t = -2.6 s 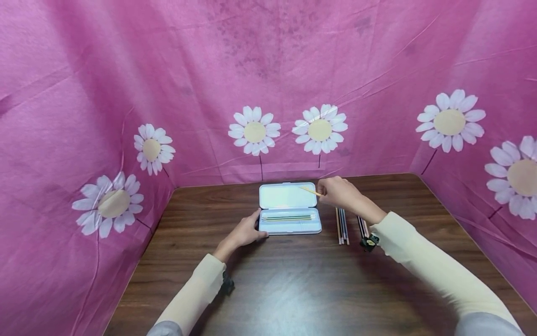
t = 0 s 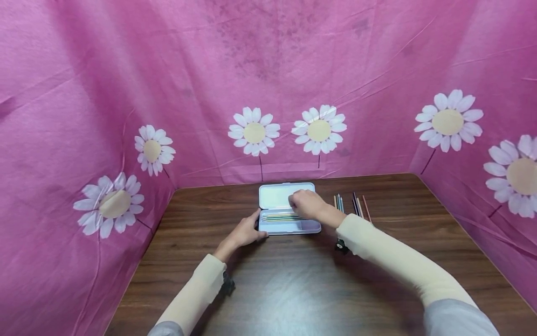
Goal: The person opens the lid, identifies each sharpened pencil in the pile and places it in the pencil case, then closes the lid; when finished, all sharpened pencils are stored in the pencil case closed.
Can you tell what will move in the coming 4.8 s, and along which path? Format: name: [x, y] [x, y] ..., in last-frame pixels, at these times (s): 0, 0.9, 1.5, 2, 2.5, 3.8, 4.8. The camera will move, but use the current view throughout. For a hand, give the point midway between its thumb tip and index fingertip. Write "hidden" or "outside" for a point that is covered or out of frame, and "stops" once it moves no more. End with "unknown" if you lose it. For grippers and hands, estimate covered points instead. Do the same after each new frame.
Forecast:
teal striped pencil: [341, 204] [341, 204] [341, 204] [342, 220] [344, 219] [334, 204] [290, 207]
right hand: [302, 208] [349, 208] [354, 220] [355, 221] [356, 222] [341, 205] [298, 207]

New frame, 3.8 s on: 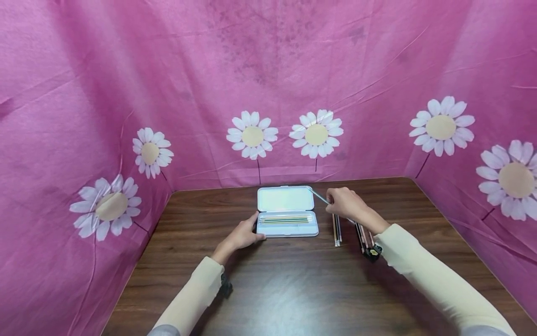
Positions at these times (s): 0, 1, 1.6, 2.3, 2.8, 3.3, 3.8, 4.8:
teal striped pencil: [332, 206] [288, 209] [285, 213] stops
right hand: [338, 208] [296, 210] [292, 213] [293, 213] [315, 204] [345, 208] [350, 218] [351, 220]

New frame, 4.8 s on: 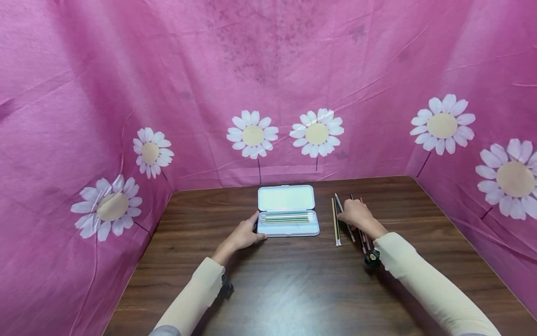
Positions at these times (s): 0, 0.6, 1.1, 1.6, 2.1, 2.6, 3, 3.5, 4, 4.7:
blue striped pencil: [345, 217] [333, 207] [308, 202] [289, 211] [286, 217] stops
right hand: [352, 219] [339, 208] [317, 205] [299, 209] [295, 216] [296, 216] [299, 196] [293, 186] [290, 186] [290, 208]

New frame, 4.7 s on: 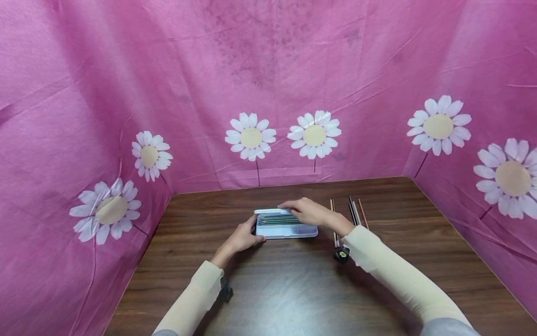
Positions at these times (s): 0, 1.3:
right hand: [288, 210] [290, 237]

